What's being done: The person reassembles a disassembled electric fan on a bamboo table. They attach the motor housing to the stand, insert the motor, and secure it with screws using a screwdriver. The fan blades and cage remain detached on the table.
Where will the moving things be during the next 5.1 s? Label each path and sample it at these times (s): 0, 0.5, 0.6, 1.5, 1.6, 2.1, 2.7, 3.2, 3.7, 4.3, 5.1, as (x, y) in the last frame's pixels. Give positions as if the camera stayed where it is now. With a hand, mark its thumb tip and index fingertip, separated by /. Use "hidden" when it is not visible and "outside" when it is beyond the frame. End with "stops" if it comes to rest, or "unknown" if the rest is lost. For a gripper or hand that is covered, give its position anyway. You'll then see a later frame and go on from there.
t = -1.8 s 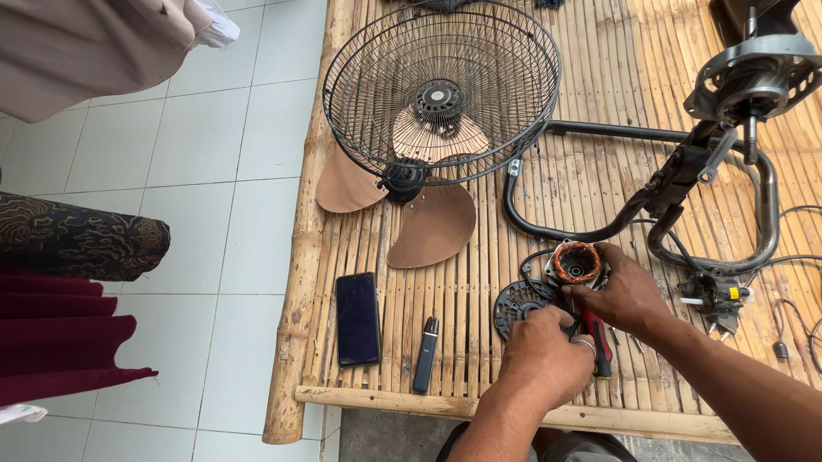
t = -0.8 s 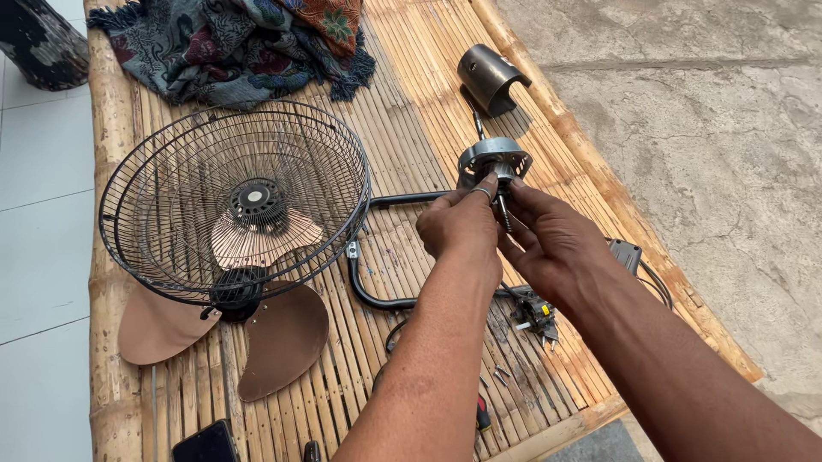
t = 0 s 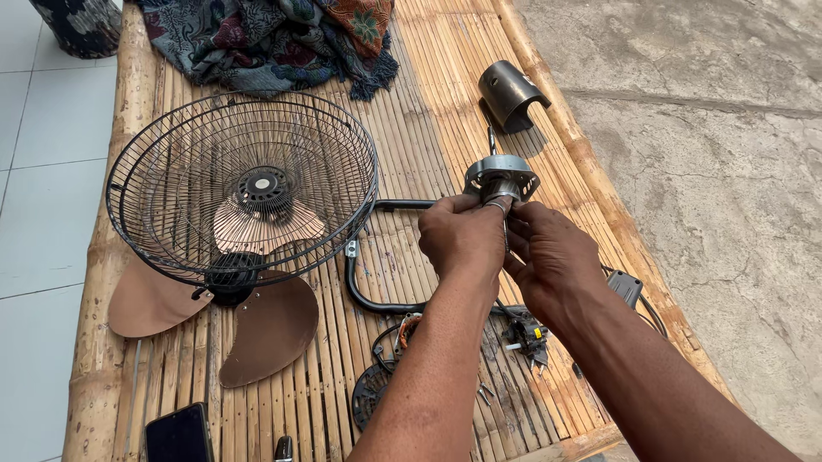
small black shaft ring: hidden hidden hidden (510, 217) (509, 220) (516, 235) (557, 261) (562, 256) (561, 254) (555, 231) (518, 223)
left hand: (503, 205)/(482, 203) (501, 211)/(480, 210) (506, 210)/(482, 210) (494, 248)/(499, 205) (497, 246)/(503, 208) (519, 253)/(511, 230) (545, 260)/(544, 250) (554, 245)/(547, 249) (551, 253)/(549, 253) (508, 228)/(501, 214) (507, 236)/(489, 202)
right hand: (516, 208)/(509, 208) (516, 212)/(515, 210) (518, 213)/(514, 211) (514, 257)/(513, 206) (515, 249)/(510, 205) (523, 243)/(517, 226) (570, 274)/(559, 251) (571, 272)/(565, 245) (571, 274)/(567, 254) (568, 239)/(565, 231) (532, 225)/(532, 220)

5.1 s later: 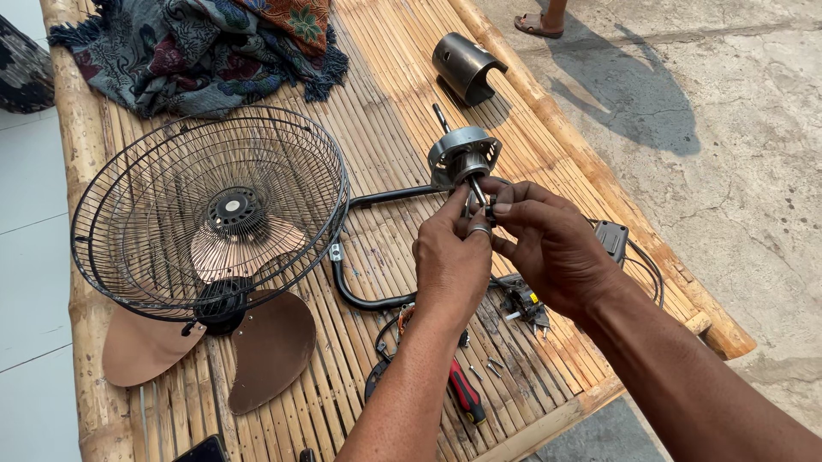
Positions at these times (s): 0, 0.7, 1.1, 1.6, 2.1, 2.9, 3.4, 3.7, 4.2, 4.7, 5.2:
small black shaft ring: (489, 210) (489, 218) (490, 220) (489, 220) (487, 224) (485, 214) (488, 222) (490, 225) (490, 226) (496, 237) (511, 243)
left hand: (482, 225)/(460, 193) (485, 231)/(465, 191) (481, 233)/(466, 187) (481, 232)/(462, 189) (482, 234)/(467, 192) (479, 233)/(465, 187) (479, 239)/(464, 190) (482, 239)/(468, 191) (483, 235)/(472, 199) (480, 203)/(473, 215) (483, 215)/(465, 218)
right hand: (503, 211)/(503, 205) (501, 220)/(502, 217) (500, 217)/(502, 218) (499, 216)/(491, 212) (496, 222)/(480, 202) (492, 215)/(479, 194) (496, 222)/(483, 200) (498, 226)/(481, 203) (502, 227)/(497, 220) (504, 233)/(492, 225) (520, 233)/(515, 226)

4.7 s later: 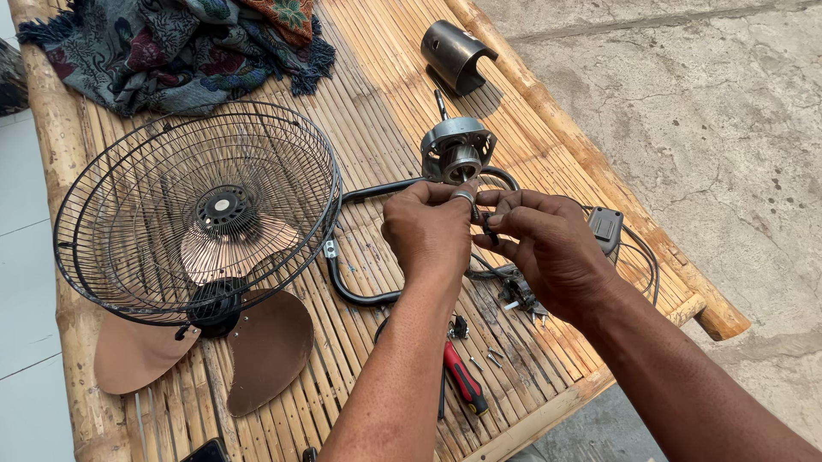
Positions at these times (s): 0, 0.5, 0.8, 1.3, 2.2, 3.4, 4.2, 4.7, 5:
small black shaft ring: (488, 223) (504, 229) (508, 207) (479, 210) (482, 225) (484, 216) (474, 200) (473, 198) (477, 192)
left hand: (471, 190)/(464, 202) (474, 202)/(456, 205) (479, 209)/(468, 211) (454, 201)/(448, 198) (463, 201)/(447, 197) (457, 194)/(442, 188) (445, 209)/(436, 203) (462, 213)/(451, 205) (453, 198)/(442, 179)
right hand: (496, 219)/(484, 212) (512, 219)/(507, 212) (517, 200)/(519, 202) (491, 210)/(489, 204) (490, 229)/(490, 226) (503, 219)/(488, 225) (490, 198)/(479, 210) (487, 196)/(477, 206) (491, 194)/(483, 203)

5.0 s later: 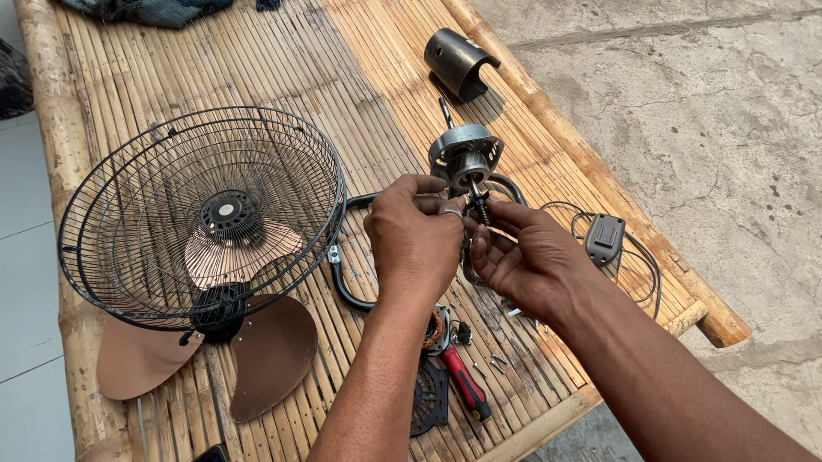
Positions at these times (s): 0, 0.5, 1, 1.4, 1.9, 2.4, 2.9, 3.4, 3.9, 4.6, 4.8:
left hand: (455, 207)/(444, 188) (462, 212)/(448, 163) (462, 225)/(455, 171) (472, 233)/(450, 165) (473, 232)/(461, 176) (463, 236)/(450, 169) (483, 233)/(465, 236) (482, 224)/(462, 226) (474, 222)/(454, 224) (475, 208)/(446, 210) (468, 209)/(455, 218)
right hand: (492, 202)/(484, 211) (482, 204)/(473, 214) (488, 204)/(480, 216) (483, 191)/(477, 205) (484, 191)/(477, 200) (498, 197)/(488, 210) (513, 209)/(500, 217) (482, 197)/(482, 206) (482, 202)/(480, 207) (495, 209)/(492, 211) (495, 220)/(488, 227)

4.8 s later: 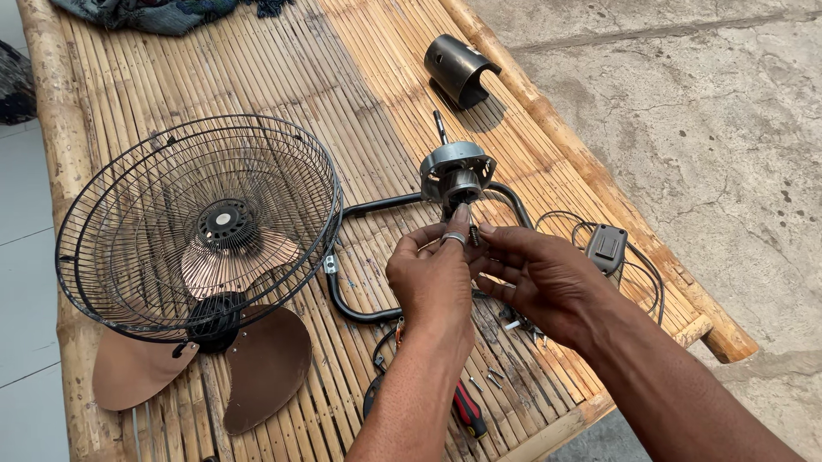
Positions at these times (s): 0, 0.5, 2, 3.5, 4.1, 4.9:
left hand: (461, 222)/(449, 230) (478, 248)/(459, 242) (482, 249)/(464, 241) (478, 291)/(460, 281) (459, 344)/(445, 339) (465, 202)/(421, 143)
right hand: (488, 233)/(482, 239) (485, 230)/(484, 244) (476, 208)/(459, 217) (511, 277)/(499, 284) (509, 333)/(499, 348) (497, 211)/(488, 147)

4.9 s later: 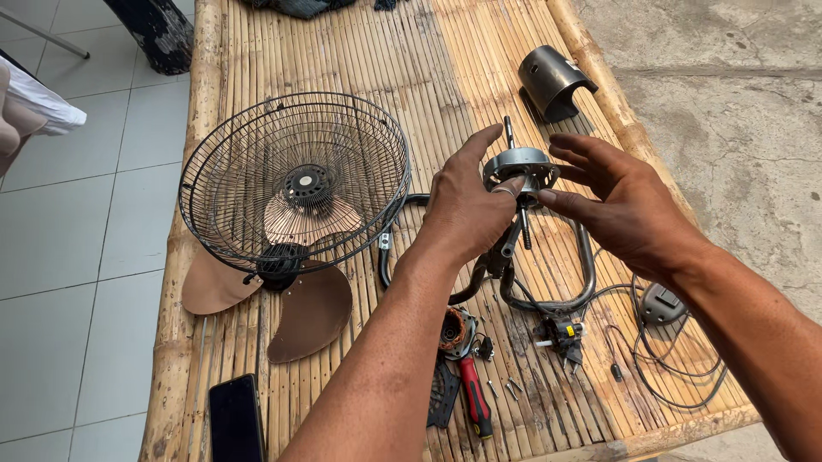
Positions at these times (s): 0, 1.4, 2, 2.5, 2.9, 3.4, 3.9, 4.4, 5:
metal rotor with shaft: (523, 190) (501, 182) (497, 183) (502, 174) (503, 181) (502, 178) (507, 177) stops
left hand: (518, 188)/(488, 127) (532, 190)/(513, 158) (507, 143)/(505, 172) (513, 146)/(505, 175) (515, 145)/(500, 171) (511, 145)/(499, 177) (509, 142)/(498, 178) (511, 143)/(506, 180) (515, 140)/(505, 182)
right hand: (547, 201)/(552, 140) (516, 221)/(499, 241) (503, 222)/(492, 242) (512, 214)/(495, 231) (506, 218)/(493, 234) (506, 214)/(493, 233) (508, 212)/(494, 232) (505, 216)/(503, 239) (510, 219)/(502, 235)

